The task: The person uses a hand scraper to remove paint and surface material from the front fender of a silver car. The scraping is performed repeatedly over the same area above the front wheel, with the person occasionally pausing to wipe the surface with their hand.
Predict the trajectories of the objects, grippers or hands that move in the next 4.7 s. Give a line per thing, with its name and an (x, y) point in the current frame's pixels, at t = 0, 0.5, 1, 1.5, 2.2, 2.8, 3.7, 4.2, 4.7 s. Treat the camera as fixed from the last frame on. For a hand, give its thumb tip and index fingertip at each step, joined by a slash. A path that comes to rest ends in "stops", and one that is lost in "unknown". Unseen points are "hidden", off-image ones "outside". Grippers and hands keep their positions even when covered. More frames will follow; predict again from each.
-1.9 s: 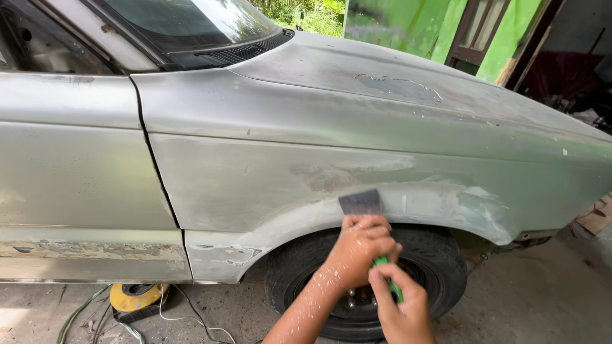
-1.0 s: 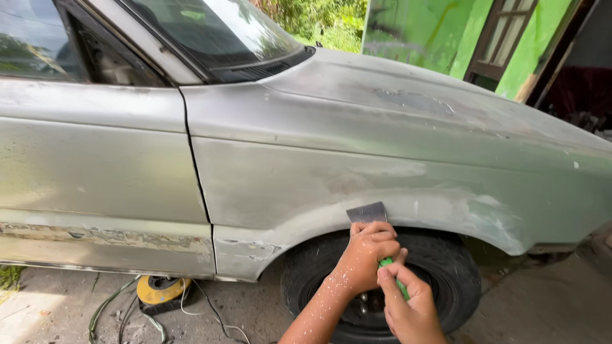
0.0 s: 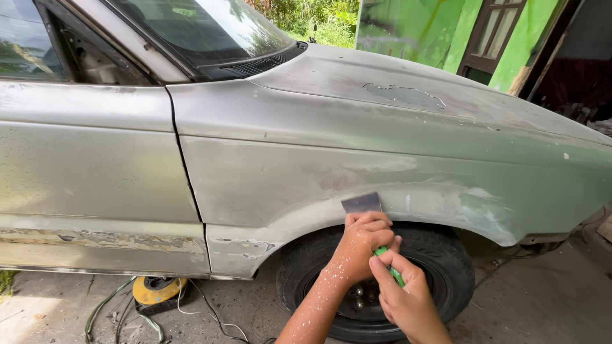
green-handled metal scraper: (376, 239) (368, 244) (371, 257) (454, 267) (440, 241) (398, 234) (462, 243) (446, 244) (417, 240)
left hand: (398, 237)/(381, 253) (389, 241)/(369, 258) (395, 256)/(376, 268) (463, 270)/(456, 265) (448, 247)/(438, 239) (406, 241)/(401, 233) (468, 248)/(458, 241) (458, 248)/(447, 240) (423, 243)/(417, 237)
right hand: (372, 259)/(380, 280) (357, 270)/(370, 287) (358, 285)/(367, 300) (484, 293)/(478, 272) (467, 259)/(468, 243) (423, 254)/(424, 240) (492, 261)/(494, 249) (475, 265)/(479, 249) (445, 261)/(445, 247)

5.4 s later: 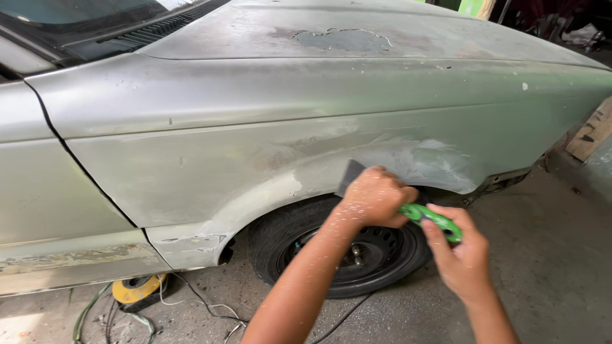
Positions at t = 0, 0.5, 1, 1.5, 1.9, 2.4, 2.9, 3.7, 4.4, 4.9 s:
green-handled metal scraper: (398, 204) (396, 204) (421, 205) (445, 207) (405, 207) (468, 208) (392, 203) (453, 205) (373, 213) (438, 211)
left hand: (411, 212)/(400, 201) (404, 213)/(397, 202) (430, 211)/(421, 201) (455, 213)/(446, 200) (412, 213)/(406, 203) (474, 214)/(466, 205) (401, 209)/(394, 198) (460, 210)/(453, 202) (377, 217)/(372, 210) (444, 211)/(440, 207)
right hand: (427, 225)/(429, 209) (425, 225)/(426, 209) (451, 224)/(453, 208) (478, 223)/(480, 212) (435, 229)/(436, 212) (501, 224)/(502, 214) (419, 223)/(423, 206) (486, 220)/(489, 211) (399, 237)/(399, 218) (465, 219)/(473, 214)

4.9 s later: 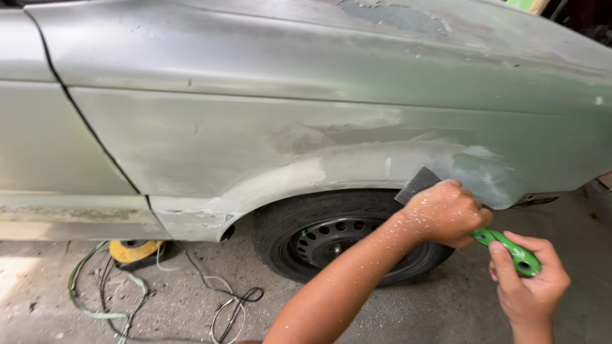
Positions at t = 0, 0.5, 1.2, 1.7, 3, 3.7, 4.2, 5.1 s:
green-handled metal scraper: (466, 227) (375, 220) (316, 226) (346, 229) (318, 229) (324, 230) (357, 222) (308, 230)
left hand: (471, 229)/(468, 223) (383, 222)/(377, 212) (324, 221)/(318, 219) (359, 228)/(351, 220) (336, 229)/(333, 219) (340, 228)/(339, 221) (370, 219)/(366, 214) (322, 228)/(316, 223)
right hand: (497, 244)/(506, 238) (398, 241)/(408, 225) (336, 244)/(343, 231) (368, 244)/(380, 232) (332, 247)/(341, 233) (338, 241)/(350, 235) (374, 233)/(389, 225) (326, 254)/(332, 238)

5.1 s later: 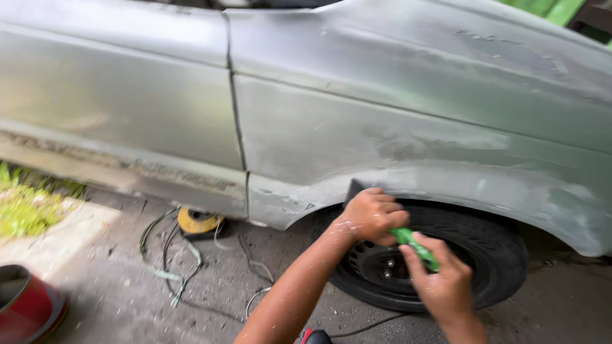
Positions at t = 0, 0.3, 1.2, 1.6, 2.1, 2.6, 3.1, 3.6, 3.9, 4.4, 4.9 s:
green-handled metal scraper: (390, 227) (471, 241) (430, 229) (423, 233) (421, 230) (421, 225) (418, 227) (418, 226) (423, 226) (421, 218) (427, 213)
left hand: (403, 228)/(398, 222) (491, 249)/(480, 236) (418, 233)/(435, 207) (412, 233)/(427, 211) (412, 231)/(425, 208) (410, 227)/(425, 204) (406, 229)/(420, 205) (407, 232)/(419, 204) (409, 230)/(420, 200) (406, 219)/(420, 193) (411, 212)/(421, 184)
right hand: (405, 252)/(415, 238) (491, 265)/(513, 257) (428, 253)/(426, 230) (423, 259)/(421, 234) (422, 256)/(417, 231) (419, 251)/(416, 228) (419, 252)/(414, 227) (425, 255)/(416, 230) (423, 260)/(425, 239) (426, 252)/(423, 236) (433, 251)/(430, 232)

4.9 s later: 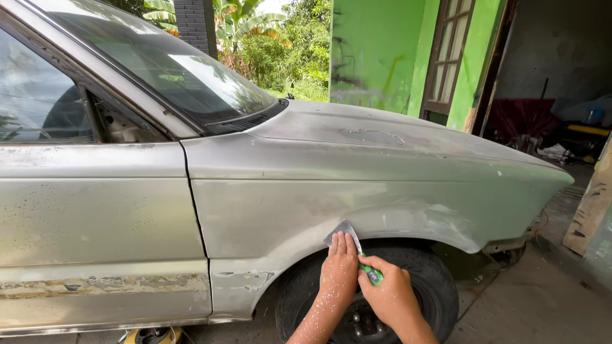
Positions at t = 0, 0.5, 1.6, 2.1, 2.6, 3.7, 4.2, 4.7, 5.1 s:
left hand: (349, 260)/(348, 234) (346, 264)/(347, 236) (348, 272)/(350, 240) (344, 263)/(345, 235) (336, 263)/(340, 234) (329, 264)/(338, 234) (335, 262)/(341, 234) stops
right hand: (362, 273)/(357, 262) (361, 273)/(354, 267) (367, 277)/(360, 269) (364, 272)/(356, 263) (367, 273)/(357, 265) (354, 274)/(345, 255) stops

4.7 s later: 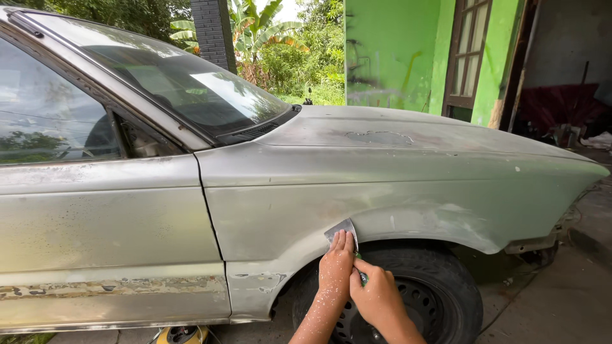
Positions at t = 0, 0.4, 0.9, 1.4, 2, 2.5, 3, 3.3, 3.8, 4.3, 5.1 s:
right hand: (356, 273)/(345, 260) (356, 268)/(351, 258) (354, 275)/(350, 262) (358, 273)/(353, 260) (359, 273)/(355, 259) (359, 273)/(356, 258) (353, 265)/(351, 250) (363, 280)/(360, 262) stops

